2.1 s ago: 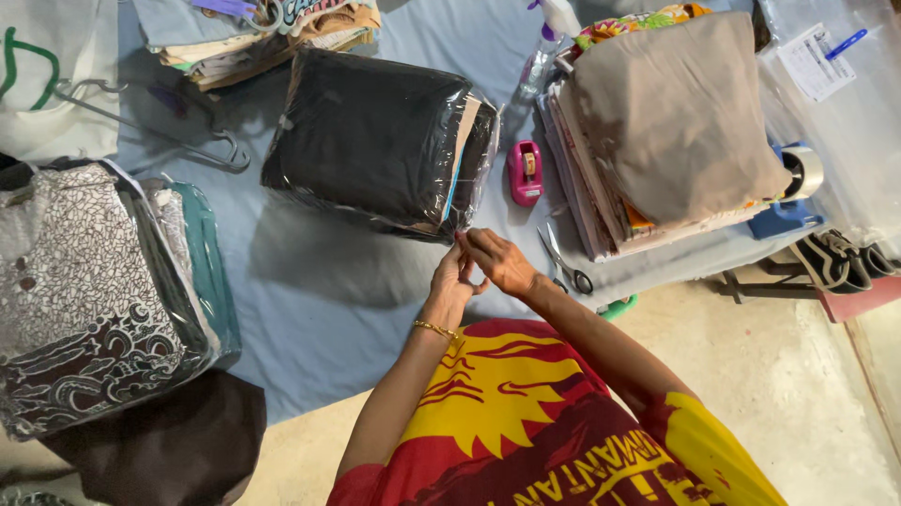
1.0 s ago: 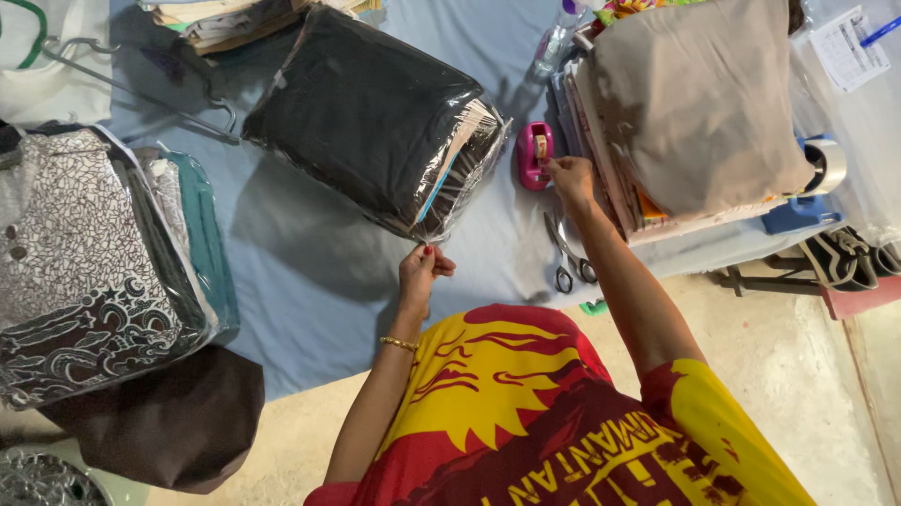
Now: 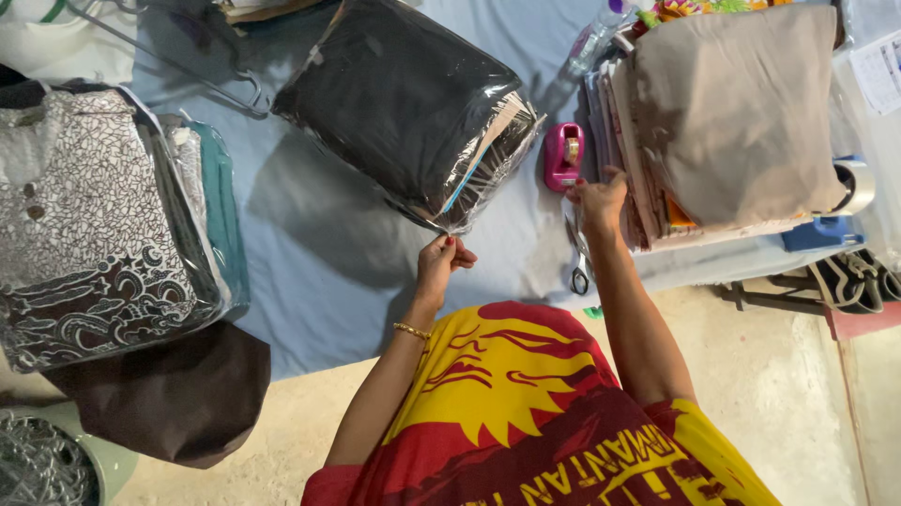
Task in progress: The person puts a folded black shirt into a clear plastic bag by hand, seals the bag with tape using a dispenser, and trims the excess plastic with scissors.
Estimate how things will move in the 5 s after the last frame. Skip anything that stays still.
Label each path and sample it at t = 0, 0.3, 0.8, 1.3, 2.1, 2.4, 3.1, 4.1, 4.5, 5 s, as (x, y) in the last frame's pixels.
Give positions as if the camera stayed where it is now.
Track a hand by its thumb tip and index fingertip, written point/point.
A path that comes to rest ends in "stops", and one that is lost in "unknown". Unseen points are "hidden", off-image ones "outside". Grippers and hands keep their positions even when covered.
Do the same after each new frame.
folded black shirt stack in clear plastic bag: (405, 112) (405, 111) (406, 110) (393, 121) (390, 123) (386, 122) (401, 120) (397, 123) (386, 130) (392, 119)
left hand: (452, 236)/(462, 251) (451, 238)/(461, 251) (453, 239)/(462, 251) (414, 249)/(426, 264) (404, 250)/(400, 245) (405, 253)/(385, 250) (409, 254)/(406, 249) (411, 258)/(408, 253) (398, 266)/(402, 269) (411, 261)/(413, 261)
right hand: (579, 182)/(608, 160) (573, 186)/(571, 188) (564, 206)/(579, 190) (567, 201)/(571, 183) (410, 245)/(412, 240) (408, 245)/(411, 242) (418, 249)/(417, 254) (414, 256)/(406, 256) (396, 254)/(404, 259) (419, 253)/(418, 254)

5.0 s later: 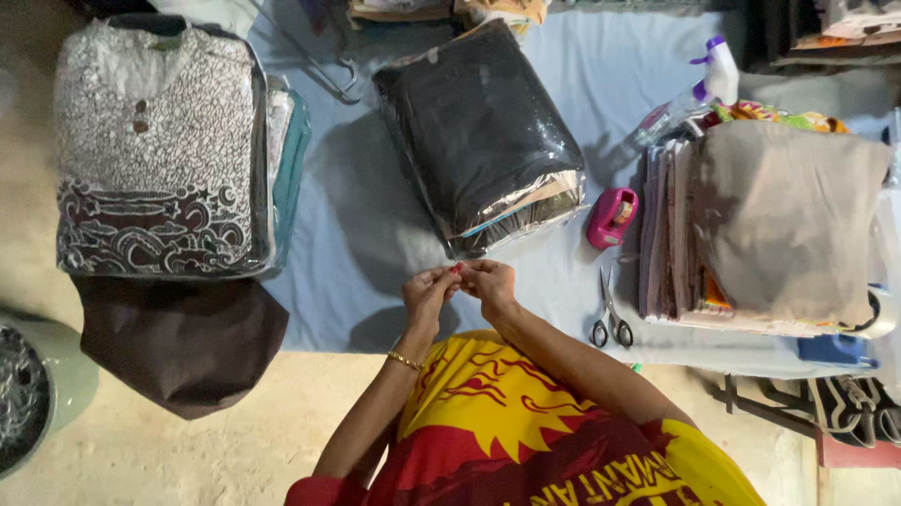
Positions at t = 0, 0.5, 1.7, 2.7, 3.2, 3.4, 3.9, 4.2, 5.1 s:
black-handled scissors: (610, 315) (610, 315) (610, 315) (603, 314) (521, 314) (473, 296) (437, 278) (434, 277) (556, 290)
left hand: (456, 272)/(456, 272) (455, 277)/(451, 274) (463, 268)/(458, 273) (444, 267)/(439, 272) (420, 268)/(416, 270) (420, 270)/(420, 269) (420, 269)/(420, 272) (418, 268)/(418, 272) (513, 274)/(513, 266)
right hand: (463, 267)/(462, 268) (461, 269)/(458, 272) (469, 278)/(470, 284) (607, 330)/(617, 317) (535, 330)/(521, 307) (490, 321)/(480, 305) (445, 299)/(445, 286) (442, 300)/(439, 281) (548, 314)/(561, 294)

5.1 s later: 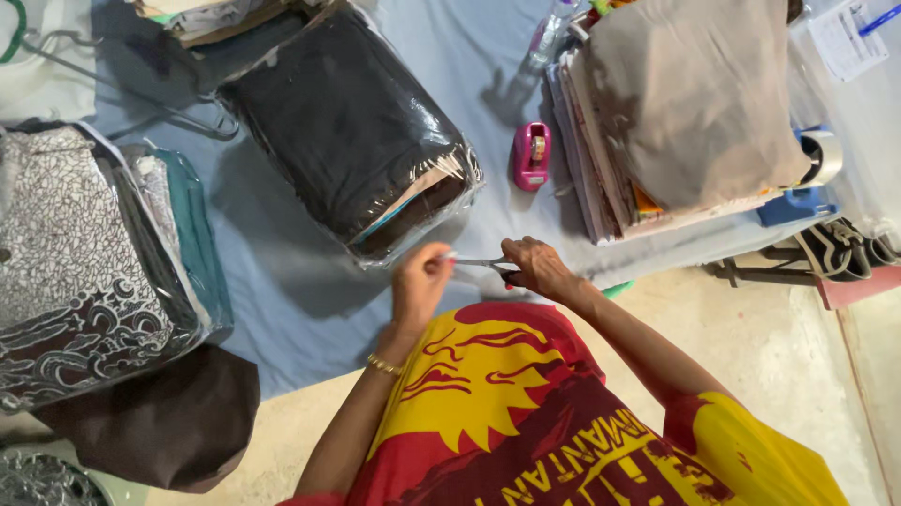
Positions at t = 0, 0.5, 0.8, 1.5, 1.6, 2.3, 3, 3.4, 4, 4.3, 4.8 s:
folded black shirt stack in clear plastic bag: (349, 134) (361, 133) (337, 155) (338, 190) (334, 184) (369, 200) (380, 162) (389, 148) (394, 144) (388, 147) (405, 135)
black-handled scissors: (493, 263) (529, 259) (568, 242) stops
left hand: (448, 260)/(446, 253) (492, 136)/(482, 131) (458, 211)/(443, 210) (385, 93)/(368, 61) (369, 85)/(346, 52) (414, 133)/(411, 111) (340, 185)/(292, 168) (379, 270)/(341, 231) (338, 265)/(334, 272) (350, 276)/(336, 262) (464, 228)/(465, 195)
right hand: (505, 281)/(510, 258) (549, 273)/(552, 263) (507, 213)/(512, 210) (396, 162)/(420, 116) (407, 173)/(429, 126) (514, 180)/(511, 152) (485, 170)/(486, 181) (479, 230)/(484, 200) (513, 218)/(514, 220) (490, 236)/(505, 193) (696, 177)/(705, 157)

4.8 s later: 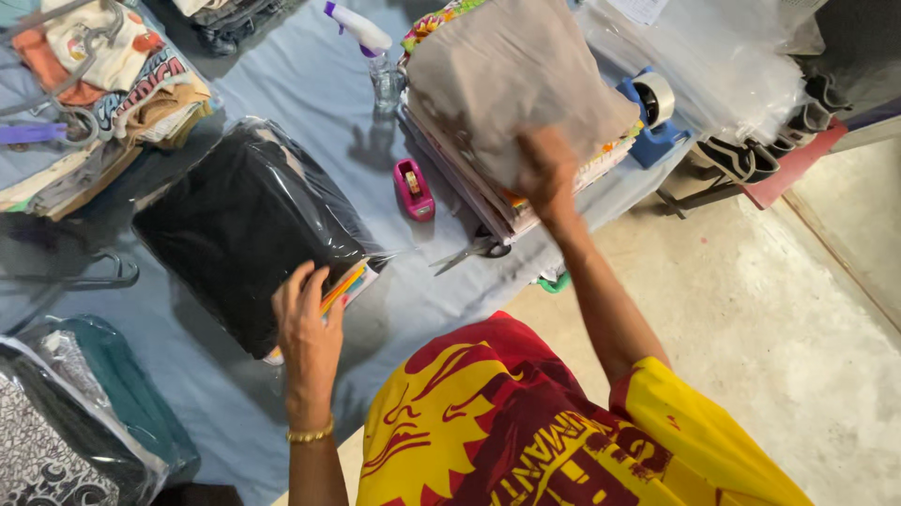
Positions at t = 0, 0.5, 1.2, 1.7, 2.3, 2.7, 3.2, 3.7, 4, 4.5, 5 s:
folded black shirt stack in clear plastic bag: (256, 239) (260, 238) (259, 246) (266, 244) (257, 247) (257, 247) (257, 247) (234, 262) (235, 259) (235, 259) (228, 270)
large blue tape dispenser: (650, 119) (655, 112) (632, 96) (335, 143) (326, 149) (338, 152) stops
left hand: (341, 298)/(325, 271) (390, 267)/(374, 237) (387, 274)/(378, 257) (386, 278)/(381, 260) (358, 201)/(357, 200) (367, 191)/(370, 196) (366, 197)/(367, 200) (338, 215)/(327, 203) (373, 197)/(372, 195) (370, 210)/(366, 208) (361, 274)/(347, 268)
right hand: (527, 154)/(521, 137) (637, 151)/(682, 118) (627, 161)/(669, 140) (348, 173)/(377, 155) (364, 155)/(364, 135) (365, 160)/(375, 137) (392, 194)/(391, 182) (378, 192)/(378, 182) (377, 188)/(378, 182) (376, 197)/(376, 186) (383, 171)/(378, 171)

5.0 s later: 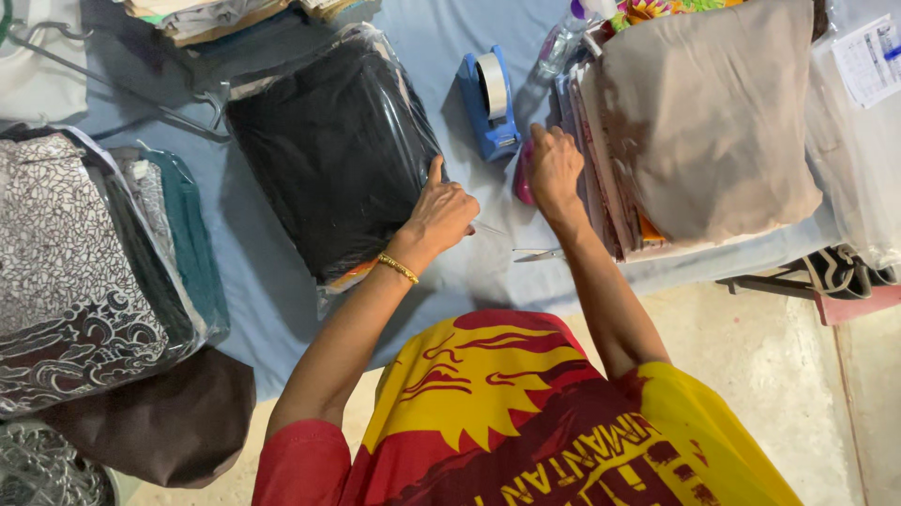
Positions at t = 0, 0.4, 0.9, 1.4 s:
left hand: (470, 230)/(460, 219) (471, 209)/(478, 213) (479, 209)/(493, 213) (518, 296)/(518, 292)
right hand: (539, 135)/(533, 132) (515, 240)/(516, 221) (510, 223)/(512, 207) (516, 214)/(514, 213)

